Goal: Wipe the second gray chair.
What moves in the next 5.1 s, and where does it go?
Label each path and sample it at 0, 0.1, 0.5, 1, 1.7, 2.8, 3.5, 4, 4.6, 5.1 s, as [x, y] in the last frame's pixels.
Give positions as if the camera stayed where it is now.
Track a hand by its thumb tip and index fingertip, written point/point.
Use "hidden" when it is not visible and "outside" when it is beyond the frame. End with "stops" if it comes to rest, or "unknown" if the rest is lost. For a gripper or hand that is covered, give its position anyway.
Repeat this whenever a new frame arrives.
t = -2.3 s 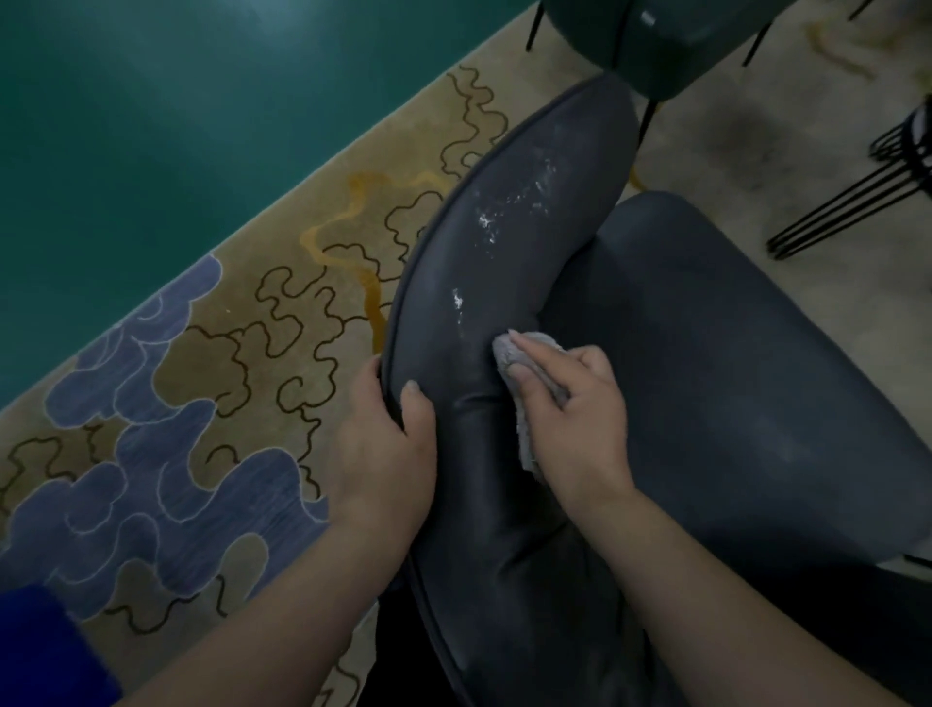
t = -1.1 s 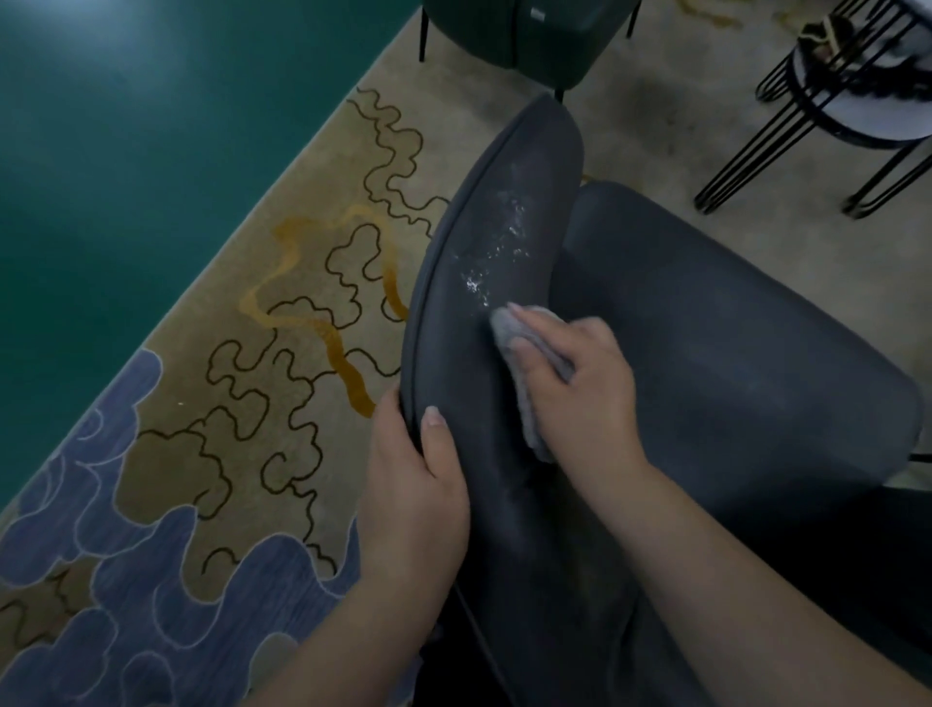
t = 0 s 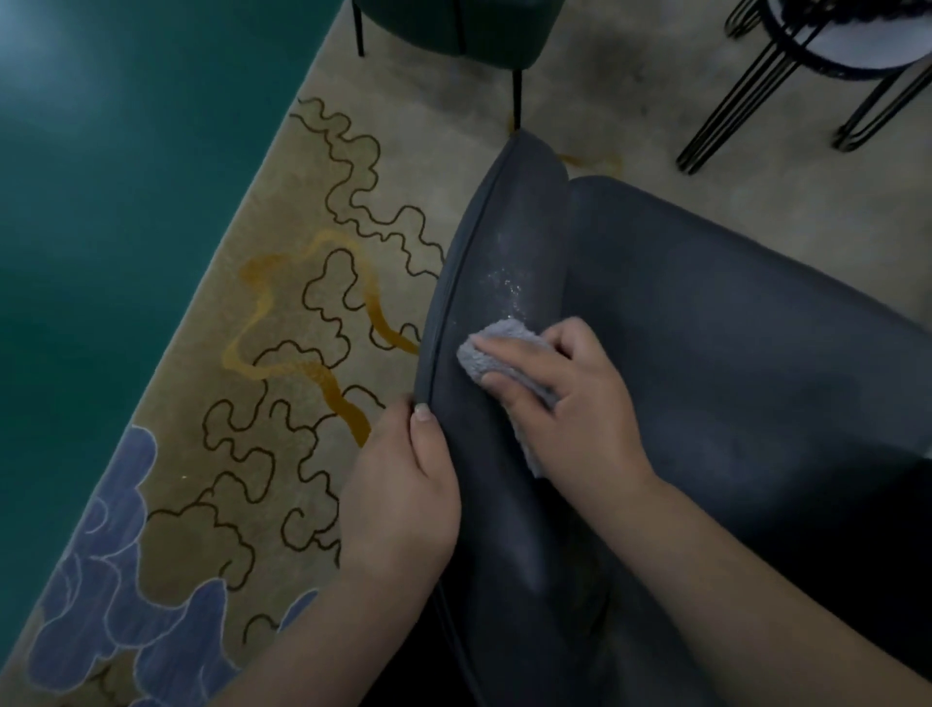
gray rag: [504, 364] [499, 404] [491, 380] [492, 311] [506, 304] [566, 203] [553, 263] [560, 283] [569, 360] [644, 354]
left hand: [420, 404]/[444, 436] [412, 392]/[437, 421] [424, 326]/[441, 357] [424, 323]/[443, 357] [436, 300]/[442, 331] [526, 278]/[507, 171] [523, 281]/[512, 178] [516, 284]/[510, 184] [516, 274]/[497, 180] [499, 270]/[495, 180]
right hand: [490, 372]/[483, 328] [477, 422]/[469, 375] [463, 400]/[456, 357] [464, 325]/[461, 283] [474, 326]/[468, 289] [562, 187]/[565, 163] [526, 268]/[536, 230] [540, 282]/[550, 248] [557, 346]/[561, 312] [612, 335]/[655, 298]

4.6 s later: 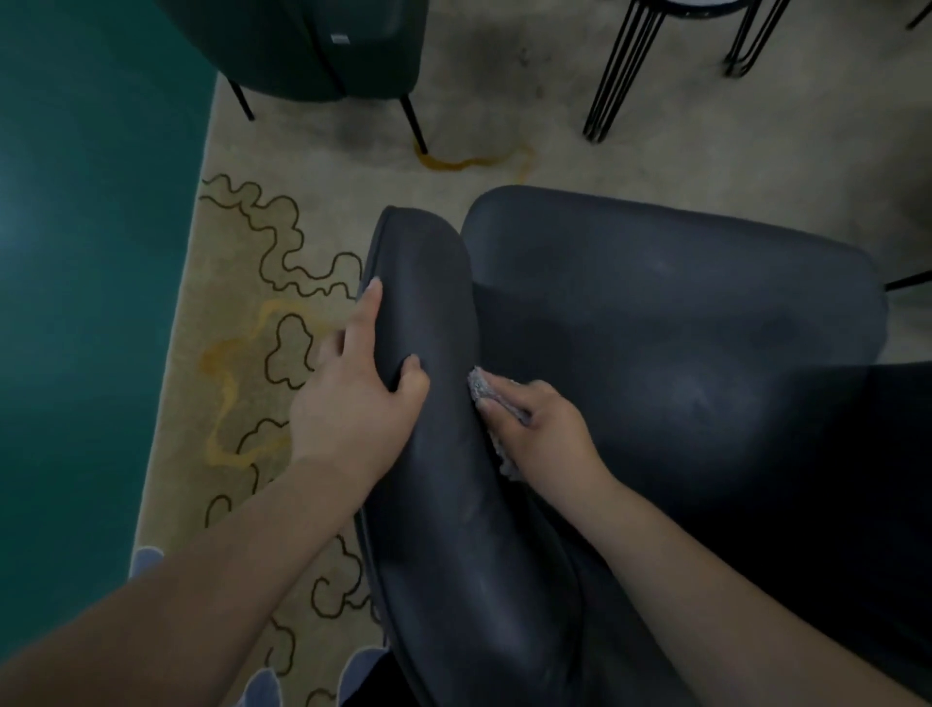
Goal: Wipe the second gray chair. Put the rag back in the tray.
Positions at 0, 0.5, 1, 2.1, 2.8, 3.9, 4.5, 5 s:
gray rag: [495, 411] [549, 402] [496, 438] [374, 96] outside outside outside outside
left hand: [416, 355]/[371, 277] [394, 363]/[367, 278] [270, 405]/[321, 311] [177, 43]/outside outside outside outside outside
right hand: [481, 401]/[475, 368] [513, 395]/[546, 344] [472, 434]/[527, 384] [366, 74]/[410, 56] outside outside outside outside

